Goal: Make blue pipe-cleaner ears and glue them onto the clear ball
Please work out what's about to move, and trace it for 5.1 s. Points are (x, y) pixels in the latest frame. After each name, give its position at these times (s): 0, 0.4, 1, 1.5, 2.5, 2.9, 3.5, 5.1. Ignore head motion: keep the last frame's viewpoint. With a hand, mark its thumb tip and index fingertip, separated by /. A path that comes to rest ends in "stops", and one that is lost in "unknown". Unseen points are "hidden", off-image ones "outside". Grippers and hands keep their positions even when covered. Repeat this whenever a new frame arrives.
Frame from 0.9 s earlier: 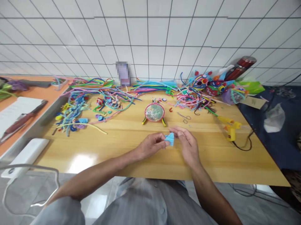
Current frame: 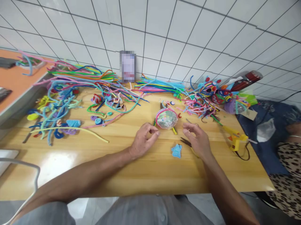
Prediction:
yellow hot glue gun: (236, 137) (236, 137) (236, 137) (236, 137) (236, 137) (236, 137) (236, 137) (221, 111)
left hand: (158, 132)/(156, 133) (161, 129)/(152, 112) (167, 131)/(161, 110) (163, 126)/(159, 112) (166, 131)/(162, 113) (166, 131)/(162, 110) (166, 130)/(163, 109) (168, 131)/(166, 110)
right hand: (184, 130)/(182, 125) (176, 126)/(179, 114) (178, 125)/(175, 116) (178, 129)/(175, 118) (173, 128)/(173, 117) (173, 127)/(173, 117) (204, 131)/(202, 126) (210, 118)/(213, 120)

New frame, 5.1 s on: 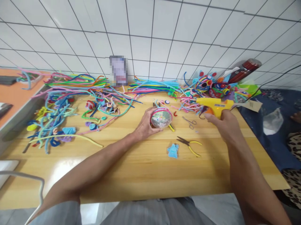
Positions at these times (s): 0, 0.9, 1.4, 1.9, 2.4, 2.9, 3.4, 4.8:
blue pipe-cleaner ear: (173, 151) (173, 151) (173, 151) (173, 151) (173, 151) (174, 148) (157, 121) (156, 111)
blue pipe-cleaner ear: (174, 149) (174, 149) (174, 149) (174, 149) (176, 148) (177, 148) (177, 137) (177, 137)
yellow hot glue gun: (215, 105) (191, 106) (191, 106) (196, 106) (214, 118) (211, 121) (208, 118) (193, 112)
left hand: (163, 130)/(158, 109) (164, 132)/(159, 108) (164, 132)/(159, 108) (165, 132)/(159, 108) (177, 157)/(171, 146) (172, 152)/(174, 148) (158, 119)/(155, 121) (155, 110)/(151, 109)
right hand: (205, 113)/(209, 115) (187, 110)/(192, 109) (185, 111)/(191, 112) (191, 112)/(200, 116) (204, 123)/(209, 128) (201, 124)/(207, 129) (198, 121)/(204, 124) (186, 117)/(194, 123)

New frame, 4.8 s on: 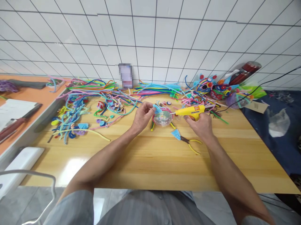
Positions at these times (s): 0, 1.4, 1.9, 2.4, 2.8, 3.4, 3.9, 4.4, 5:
blue pipe-cleaner ear: (157, 109) (163, 92) (164, 93) (164, 93) (165, 93) (164, 93) (164, 93) (161, 90) (159, 89)
yellow hot glue gun: (192, 111) (208, 96) (206, 96) (206, 95) (206, 95) (207, 95) (208, 95) (207, 97) (204, 98)
left hand: (156, 109)/(153, 108) (168, 93)/(159, 101) (169, 96)/(160, 103) (168, 96)/(160, 104) (168, 96)/(161, 104) (168, 96)/(161, 103) (168, 96)/(162, 102) (166, 92)/(158, 99) (164, 91)/(158, 98)
right hand: (186, 116)/(193, 121) (198, 100)/(199, 103) (196, 101)/(198, 107) (195, 101)/(200, 109) (195, 101)/(199, 110) (195, 101)/(198, 109) (196, 101)/(200, 110) (195, 102)/(199, 112) (192, 103)/(196, 111)

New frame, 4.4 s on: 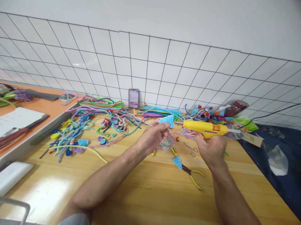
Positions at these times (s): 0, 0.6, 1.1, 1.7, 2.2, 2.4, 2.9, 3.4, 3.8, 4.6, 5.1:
blue pipe-cleaner ear: (168, 121) (167, 120) (167, 119) (153, 127) (154, 131) (156, 130) (156, 132) (157, 135) stops
yellow hot glue gun: (207, 129) (204, 129) (202, 130) (239, 157) (238, 164) stops
left hand: (173, 124)/(165, 127) (172, 123)/(165, 126) (172, 122)/(164, 125) (154, 130)/(150, 130) (157, 134)/(153, 134) (159, 133)/(156, 133) (159, 135)/(158, 134) (158, 137)/(156, 137) stops
right hand: (197, 133)/(201, 142) (194, 133)/(198, 141) (192, 134)/(196, 141) (234, 159)/(237, 158) (239, 174)/(240, 173) (204, 163)/(206, 155) (159, 148)/(168, 130) (159, 147)/(166, 131) stops

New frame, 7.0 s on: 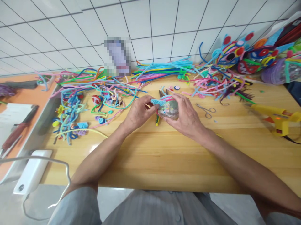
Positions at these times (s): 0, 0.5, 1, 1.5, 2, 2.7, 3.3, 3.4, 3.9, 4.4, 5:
left hand: (157, 105)/(157, 105) (158, 105)/(157, 108) (159, 107)/(159, 107) (158, 108)/(159, 109) (158, 109)/(159, 110) (159, 108)/(161, 110) (157, 109)/(159, 104) (157, 110)/(158, 104) (165, 119)/(163, 104) stops
right hand: (163, 115)/(167, 96) (169, 105)/(166, 100) (166, 103)/(165, 103) (167, 104)/(165, 103) (167, 104)/(166, 103) (167, 104)/(166, 104) (177, 94)/(175, 91) (186, 89)/(184, 86) (177, 117)/(180, 103) (178, 116)/(180, 103) (178, 117)/(178, 102)

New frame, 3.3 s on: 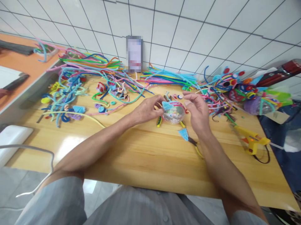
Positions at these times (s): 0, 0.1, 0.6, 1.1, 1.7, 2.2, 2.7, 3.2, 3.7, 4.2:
left hand: (163, 110)/(166, 107) (162, 112)/(165, 106) (167, 121)/(167, 108) (169, 123)/(168, 107) (169, 123)/(168, 107) (169, 123)/(169, 106) stops
right hand: (184, 102)/(183, 99) (193, 100)/(192, 97) (177, 122)/(183, 110) (178, 122)/(183, 110) (180, 122)/(182, 110) (178, 122)/(181, 107) (178, 121)/(182, 106) (190, 132)/(186, 132) (183, 133)/(178, 129) (179, 132)/(176, 129)

